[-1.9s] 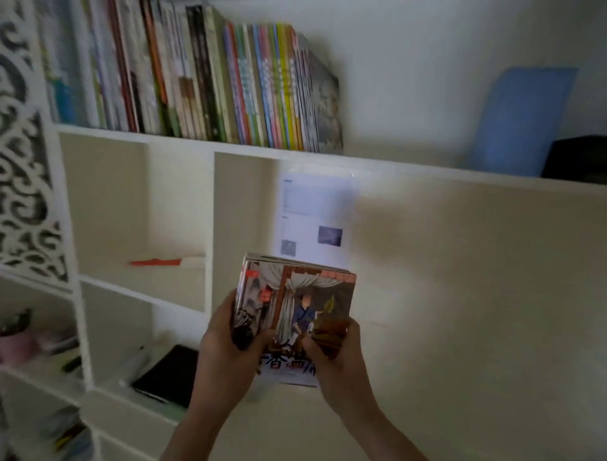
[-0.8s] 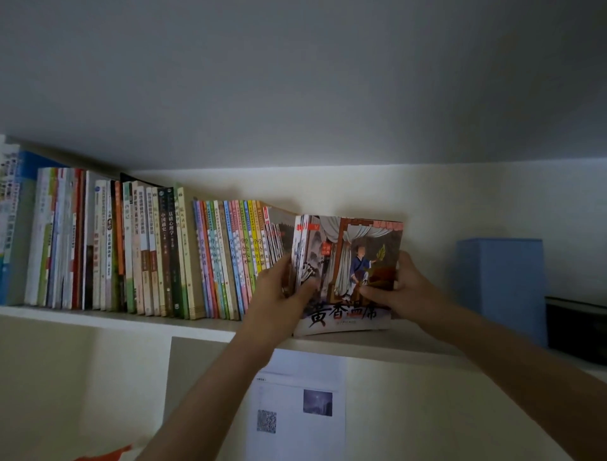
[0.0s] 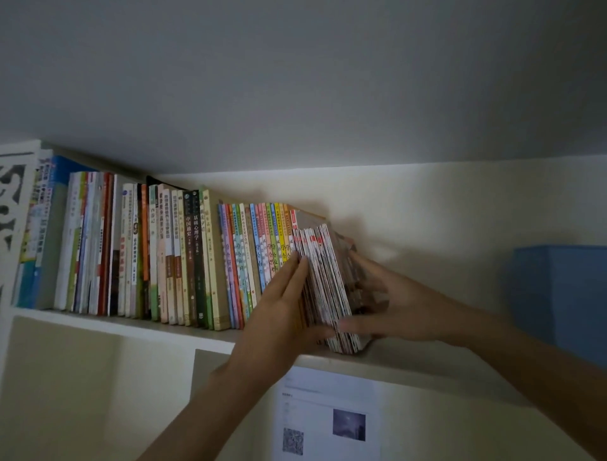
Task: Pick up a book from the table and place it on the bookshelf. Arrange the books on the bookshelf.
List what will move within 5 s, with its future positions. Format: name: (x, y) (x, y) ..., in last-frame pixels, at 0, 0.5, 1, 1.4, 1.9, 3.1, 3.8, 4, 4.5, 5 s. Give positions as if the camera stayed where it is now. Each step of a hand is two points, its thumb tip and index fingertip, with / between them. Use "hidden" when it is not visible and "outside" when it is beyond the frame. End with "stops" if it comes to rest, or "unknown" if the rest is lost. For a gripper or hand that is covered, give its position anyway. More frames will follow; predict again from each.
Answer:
stack of thin picture books: (334, 288) (332, 286) (332, 287) (334, 288) (327, 301) (327, 301) (327, 301) (327, 301) hidden hidden
cream and green paperback: (205, 261) (205, 261) (205, 261) (205, 261) (205, 261) (205, 261) (205, 261) (206, 265) (197, 238) (193, 241)
left hand: (340, 330)/(306, 248) (331, 320)/(319, 246) (330, 328)/(327, 257) (321, 327)/(309, 251) (316, 323)/(313, 259) (210, 312)/(205, 240) (203, 208)/(188, 173) (212, 200)/(201, 175) (207, 242)/(196, 247) (203, 254)/(194, 247)
right hand: (341, 325)/(334, 250) (329, 319)/(344, 223) (322, 294)/(321, 219) (328, 323)/(332, 233) (324, 260)/(338, 217) (192, 248)/(202, 186) (199, 249)/(211, 187) (199, 248)/(212, 186) (202, 243)/(213, 188) (196, 245)/(211, 188)

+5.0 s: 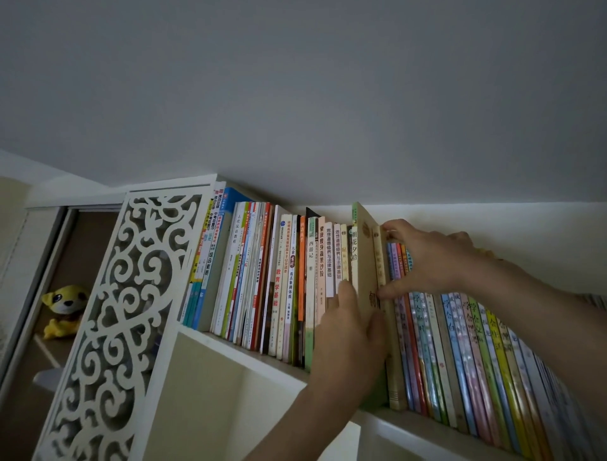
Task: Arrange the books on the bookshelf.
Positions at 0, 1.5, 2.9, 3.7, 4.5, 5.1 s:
cream and green paperback: (366, 285) (269, 302) (327, 286) (337, 302) (337, 270) (339, 278)
left hand: (380, 304)/(369, 293) (249, 285)/(241, 274) (321, 278)/(314, 262) (349, 322)/(331, 267) (339, 274)/(339, 266) (341, 264)/(341, 266)
right hand: (368, 291)/(379, 223) (343, 250)/(345, 224) (335, 259)/(341, 231) (351, 273)/(342, 229) (341, 241)/(345, 222) (343, 239)/(336, 211)

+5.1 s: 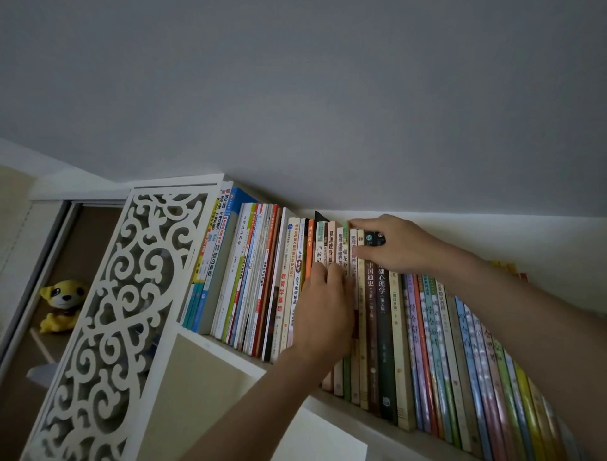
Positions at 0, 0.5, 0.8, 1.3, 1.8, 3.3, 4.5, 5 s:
cream and green paperback: (347, 285) (342, 299) (248, 294) (267, 294) (297, 279) (338, 307) stops
thin dark-covered book: (304, 261) (304, 261) (304, 261) (304, 261) (304, 261) (304, 261) (304, 261) (285, 293)
left hand: (350, 272)/(349, 273) (346, 277)/(341, 287) (222, 248)/(222, 255) (241, 247)/(237, 255) (288, 226)/(282, 228) (336, 345)/(326, 262) (301, 266)/(295, 238) (318, 208)/(317, 208)
right hand: (352, 245)/(346, 216) (349, 247)/(353, 231) (340, 258)/(354, 235) (349, 254)/(349, 226) (348, 253)/(355, 228) (386, 321)/(384, 255) (333, 253)/(343, 207) (304, 266)/(314, 221)

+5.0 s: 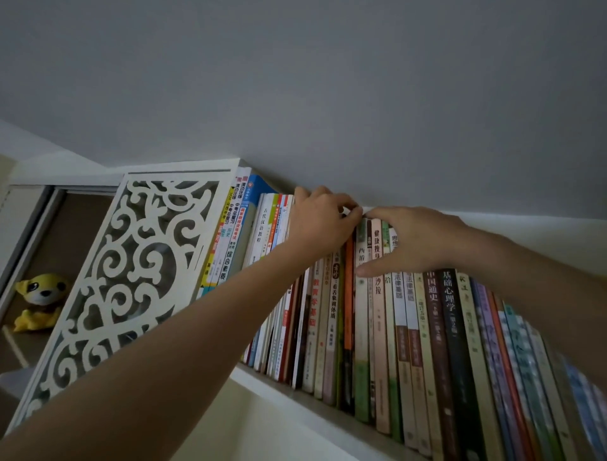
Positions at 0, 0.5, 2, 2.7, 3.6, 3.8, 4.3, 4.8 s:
thin dark-covered book: (342, 309) (345, 278) (348, 290) (348, 302) (345, 312) stops
left hand: (360, 201)/(354, 201) (336, 170)/(335, 187) (361, 318)/(345, 310) (359, 323)/(323, 295) (352, 327)/(340, 266) (353, 328)/(340, 259) (305, 321)/(300, 260) (307, 345)/(304, 272)
right hand: (350, 272)/(353, 217) (348, 274)/(359, 224) (360, 276)/(364, 222) (327, 248)/(349, 238) (345, 250)/(345, 236) (346, 250)/(345, 232) (333, 243)/(342, 223) (319, 248)/(325, 221)

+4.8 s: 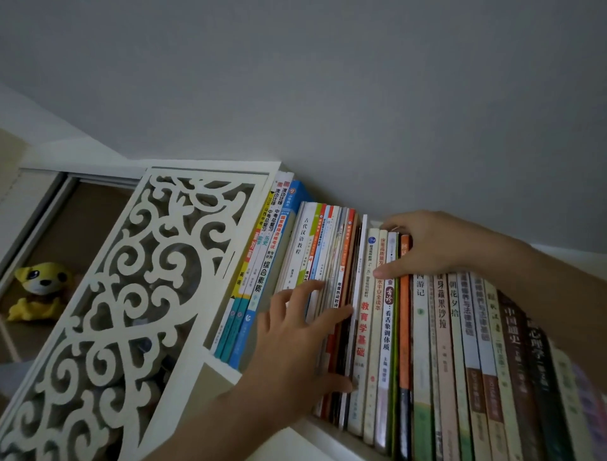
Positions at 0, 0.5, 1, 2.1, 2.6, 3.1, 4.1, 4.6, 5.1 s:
thin white book with dark illustration: (354, 318) (359, 283) (359, 278) (264, 320) (286, 291) (332, 274) (345, 312) stops
left hand: (355, 379)/(356, 295) (376, 294)/(361, 280) (363, 272)/(360, 286) (222, 295)/(224, 272) (259, 258)/(257, 232) (336, 240)/(334, 213) (354, 327)/(332, 258) (338, 335)/(336, 262) (337, 348)/(336, 260)
right hand: (371, 269)/(374, 239) (366, 267)/(375, 220) (365, 269)/(370, 233) (362, 267)/(360, 224) (380, 269)/(376, 229) (377, 272)/(370, 221) (362, 254)/(356, 235) (343, 254)/(349, 232) (325, 230)/(332, 218)

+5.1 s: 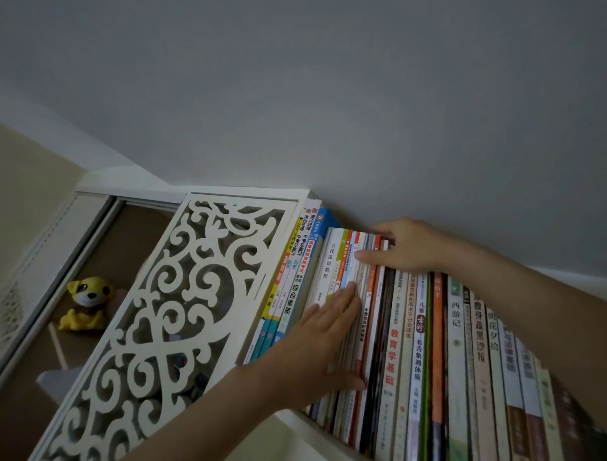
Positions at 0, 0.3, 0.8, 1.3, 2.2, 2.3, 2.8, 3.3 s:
left hand: (365, 374)/(364, 286) (360, 383)/(361, 293) (288, 346)/(295, 268) (378, 368)/(380, 278) outside/(569, 336) outside/(563, 343) outside outside
right hand: (352, 256)/(358, 244) (344, 254)/(341, 240) (302, 259)/(317, 217) (401, 273)/(406, 226) outside/(582, 299) outside/(575, 335) outside unknown

